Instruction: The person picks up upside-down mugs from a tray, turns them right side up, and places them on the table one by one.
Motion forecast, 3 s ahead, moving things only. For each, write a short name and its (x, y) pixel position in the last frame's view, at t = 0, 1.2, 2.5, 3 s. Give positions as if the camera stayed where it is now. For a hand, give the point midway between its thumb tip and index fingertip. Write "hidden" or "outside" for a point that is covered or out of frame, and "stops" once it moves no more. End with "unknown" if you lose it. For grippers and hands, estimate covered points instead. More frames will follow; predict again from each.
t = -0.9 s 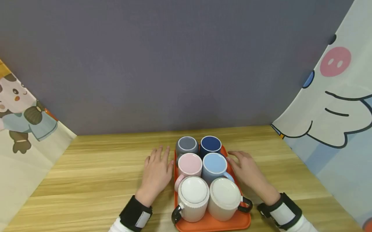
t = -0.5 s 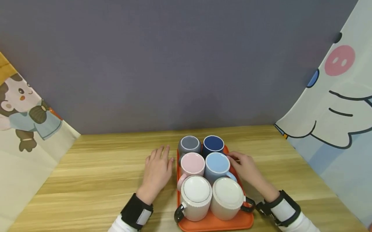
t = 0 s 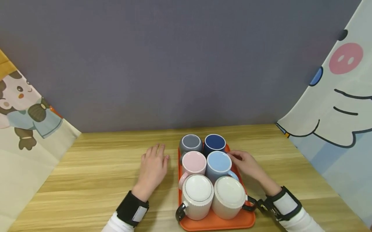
dark blue mug: (214, 144) (215, 143) (219, 135) (222, 127)
left hand: (167, 151) (148, 152) (157, 144) (166, 137)
right hand: (229, 156) (227, 155) (234, 141) (238, 134)

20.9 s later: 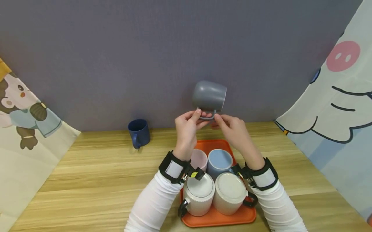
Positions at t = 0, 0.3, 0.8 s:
gray mug with white interior: (209, 97) (216, 100) (217, 101)
left hand: (204, 110) (210, 113) (211, 115)

